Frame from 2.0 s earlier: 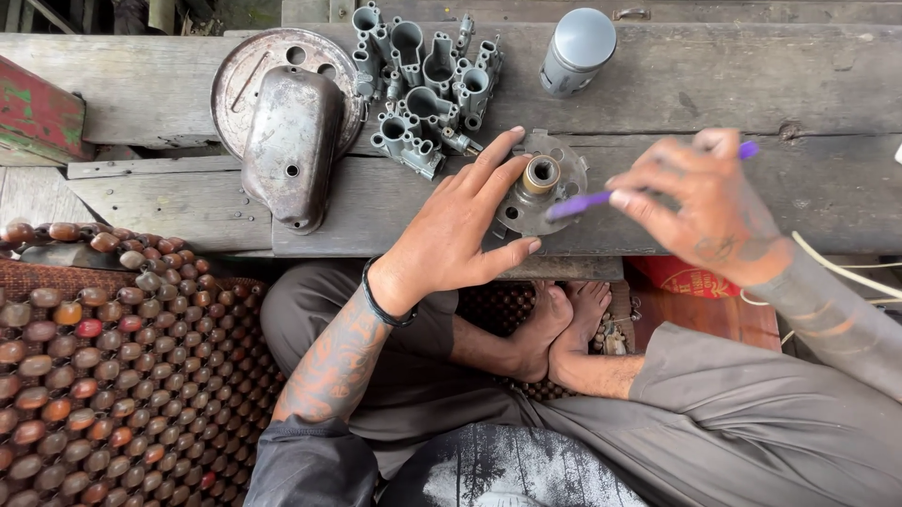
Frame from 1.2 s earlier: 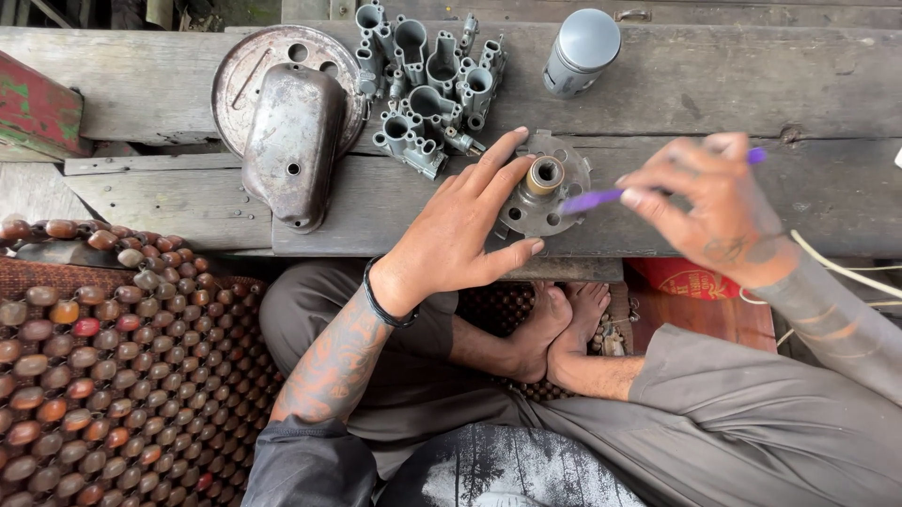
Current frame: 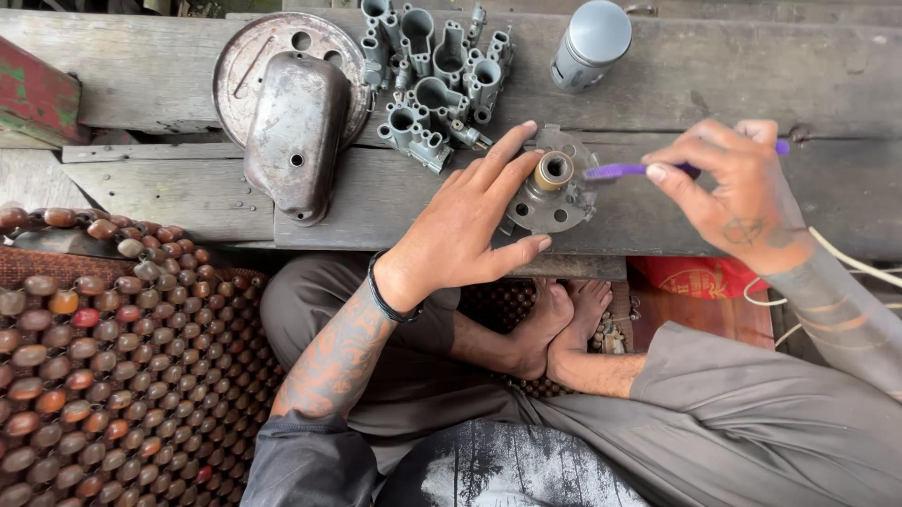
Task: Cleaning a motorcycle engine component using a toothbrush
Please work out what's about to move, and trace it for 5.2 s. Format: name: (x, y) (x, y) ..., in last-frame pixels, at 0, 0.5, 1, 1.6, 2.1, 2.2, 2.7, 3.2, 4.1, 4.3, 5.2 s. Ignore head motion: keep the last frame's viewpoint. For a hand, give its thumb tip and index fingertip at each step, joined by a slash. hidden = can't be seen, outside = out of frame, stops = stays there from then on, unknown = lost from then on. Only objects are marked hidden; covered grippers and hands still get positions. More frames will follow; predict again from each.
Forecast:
purple toothbrush: (685, 161) (656, 191) (687, 168) (688, 153) (649, 192) (674, 161) (646, 195) (683, 156) (672, 173) (652, 193) (660, 191)
right hand: (647, 181)/(641, 177) (631, 201)/(624, 196) (644, 183)/(639, 176) (646, 174)/(644, 165) (626, 204)/(619, 199) (641, 186)/(636, 179) (624, 206)/(616, 201) (644, 178)/(642, 169) (636, 190)/(630, 183) (624, 206)/(619, 198) (630, 205)/(625, 197)

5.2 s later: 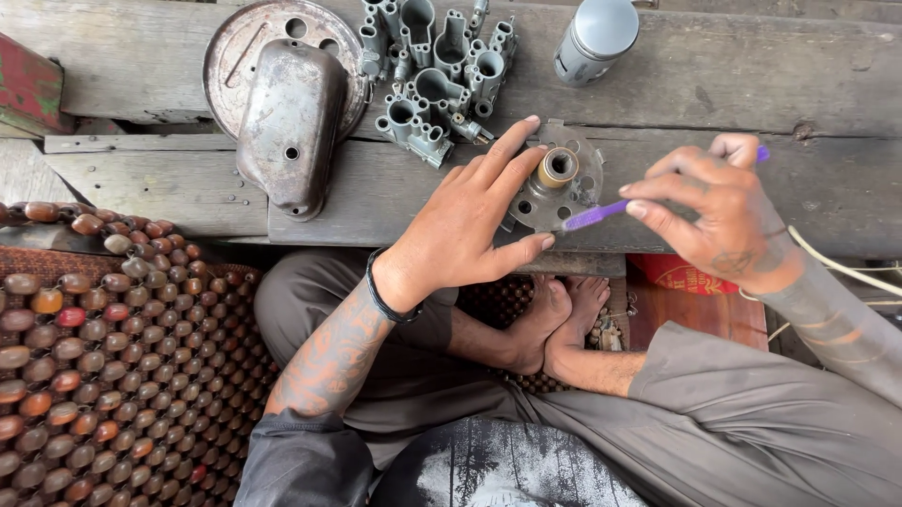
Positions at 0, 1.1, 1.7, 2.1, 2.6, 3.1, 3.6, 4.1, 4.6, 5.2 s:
purple toothbrush: (664, 190) (690, 162) (681, 167) (677, 182) (677, 172) (663, 191) (690, 164) (666, 189) (678, 174) (681, 164)
right hand: (633, 204)/(628, 195) (649, 184)/(646, 173) (645, 188)/(640, 178) (642, 198)/(636, 187) (645, 189)/(641, 180) (639, 207)/(633, 202) (652, 186)/(646, 177) (640, 201)/(633, 195) (646, 196)/(641, 184) (645, 182)/(645, 171)

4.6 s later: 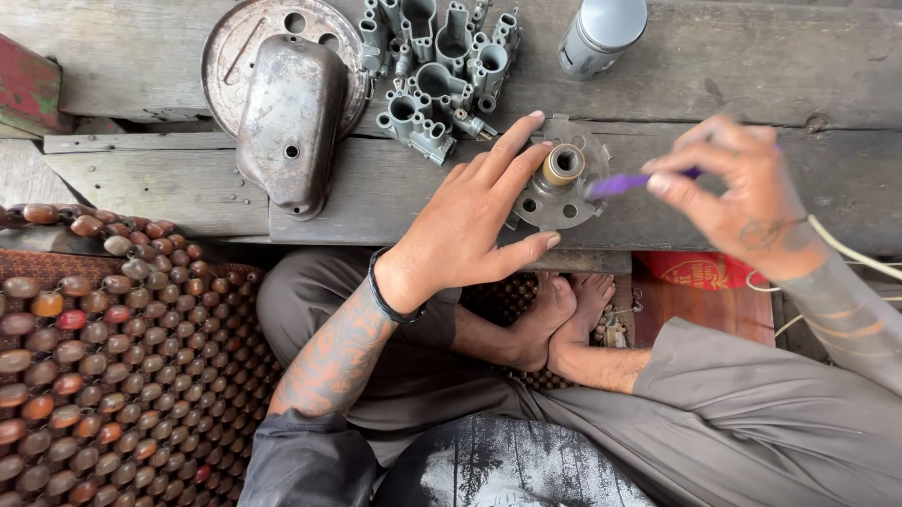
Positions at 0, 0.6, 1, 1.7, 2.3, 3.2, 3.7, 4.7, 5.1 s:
purple toothbrush: (684, 170) (687, 160) (676, 178) (660, 193) (668, 188) (684, 170) (674, 181) (691, 157) (693, 168)
right hand: (651, 192)/(646, 180) (650, 178)/(650, 167) (646, 197)/(648, 186) (637, 207)/(639, 198) (643, 202)/(645, 195) (647, 191)/(650, 184) (644, 193)/(645, 188) (653, 180)/(656, 172) (652, 186)/(654, 178)

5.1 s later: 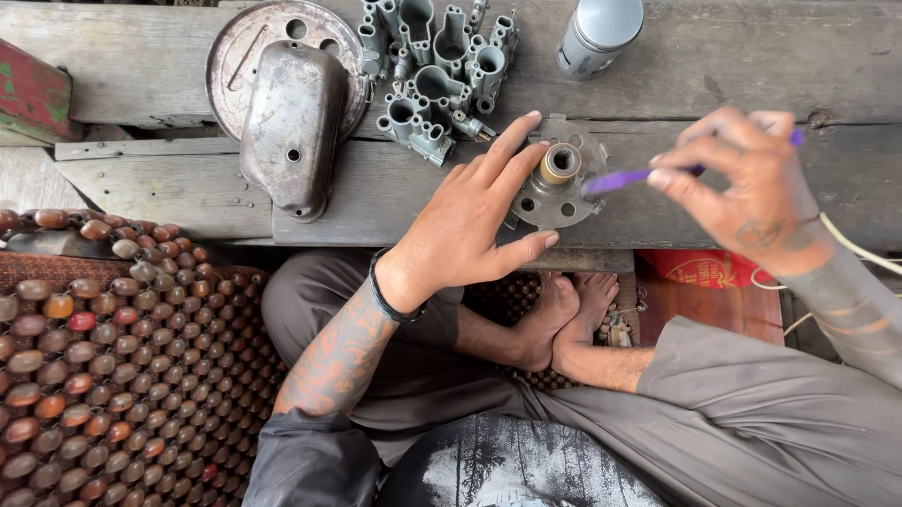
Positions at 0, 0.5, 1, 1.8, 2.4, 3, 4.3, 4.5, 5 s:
purple toothbrush: (691, 165) (670, 180) (670, 189) (751, 110) (726, 133) (679, 151) (705, 147) (672, 180) (699, 158)
perforated metal disc with central hub: (558, 172) (555, 176) (556, 177) (567, 163) (577, 177) (578, 190) (568, 174) (564, 176) (559, 180)
left hand: (548, 241)/(542, 144) (546, 243)/(540, 147) (546, 243)/(540, 147) (553, 228)/(551, 139) (529, 231)/(558, 156) (509, 232)/(562, 154) (569, 241)/(560, 151) (564, 240)/(555, 149) (558, 245)/(553, 150)
right hand: (649, 184)/(652, 176) (644, 193)/(644, 181) (647, 203)/(644, 190) (701, 129)/(702, 117) (685, 157)/(685, 150) (656, 176)/(648, 172) (656, 171)/(667, 172) (642, 193)/(652, 195) (664, 177)/(673, 176)

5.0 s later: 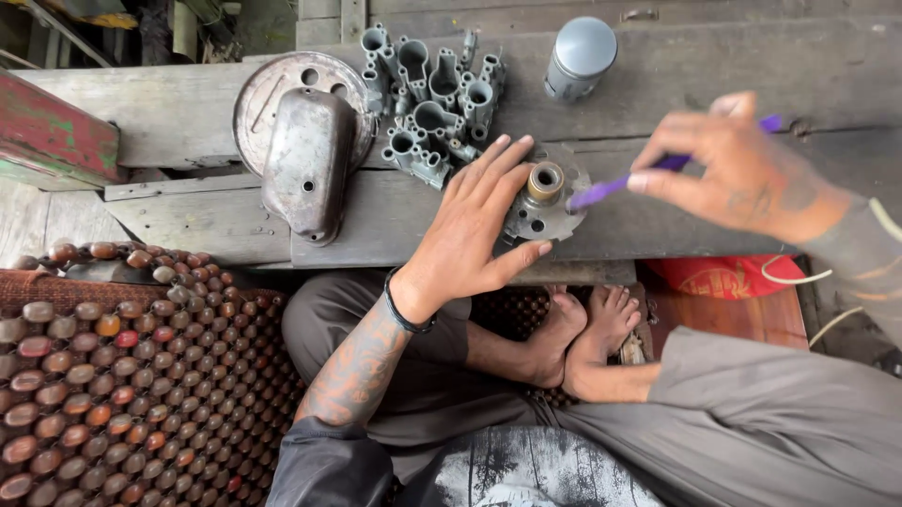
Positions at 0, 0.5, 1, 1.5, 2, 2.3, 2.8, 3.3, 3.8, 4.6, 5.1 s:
purple toothbrush: (672, 163) (679, 166) (659, 172) (648, 159) (657, 155) (655, 165) (665, 167) (662, 158) (670, 159) (660, 162) (659, 168)
right hand: (642, 182)/(652, 181) (642, 183)/(646, 183) (628, 186)/(627, 183) (616, 184)/(617, 181) (627, 176)/(627, 172) (625, 182)/(625, 175) (630, 181)/(632, 177) (627, 179)/(628, 173) (632, 177)/(634, 173) (630, 178)/(627, 174) (632, 185)/(629, 183)

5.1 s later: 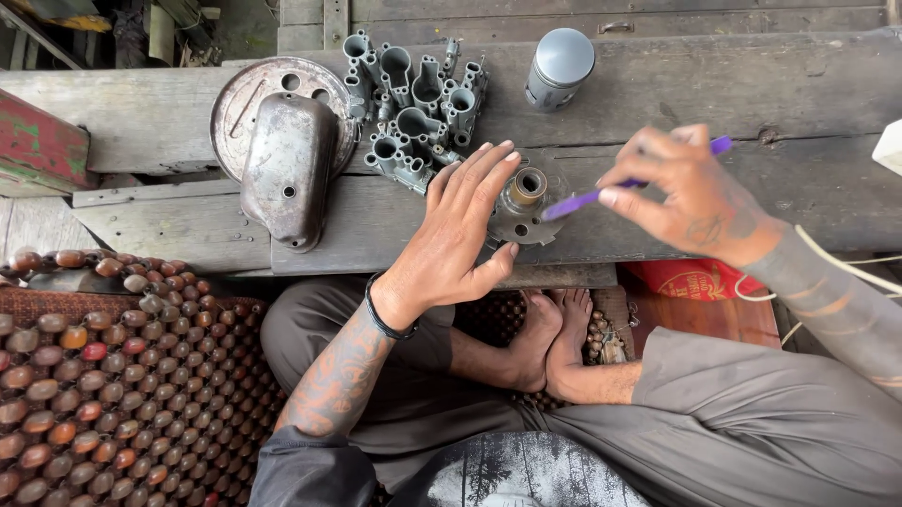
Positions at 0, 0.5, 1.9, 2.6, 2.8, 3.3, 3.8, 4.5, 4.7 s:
purple toothbrush: (637, 179) (661, 156) (642, 181) (651, 169) (656, 170) (673, 147) (641, 179) (650, 171) (648, 177)
left hand: (515, 255)/(516, 158) (537, 256)/(513, 155) (530, 253)/(499, 151) (518, 250)/(502, 154) (517, 249)/(504, 155) (517, 249)/(505, 156) stops
right hand: (612, 195)/(609, 193) (624, 179)/(623, 175) (614, 200)/(612, 193) (617, 182)/(619, 179) (625, 188)/(623, 185) (632, 168)/(634, 165) (612, 192)/(611, 186) (619, 184)/(618, 180) (616, 192)/(616, 187)

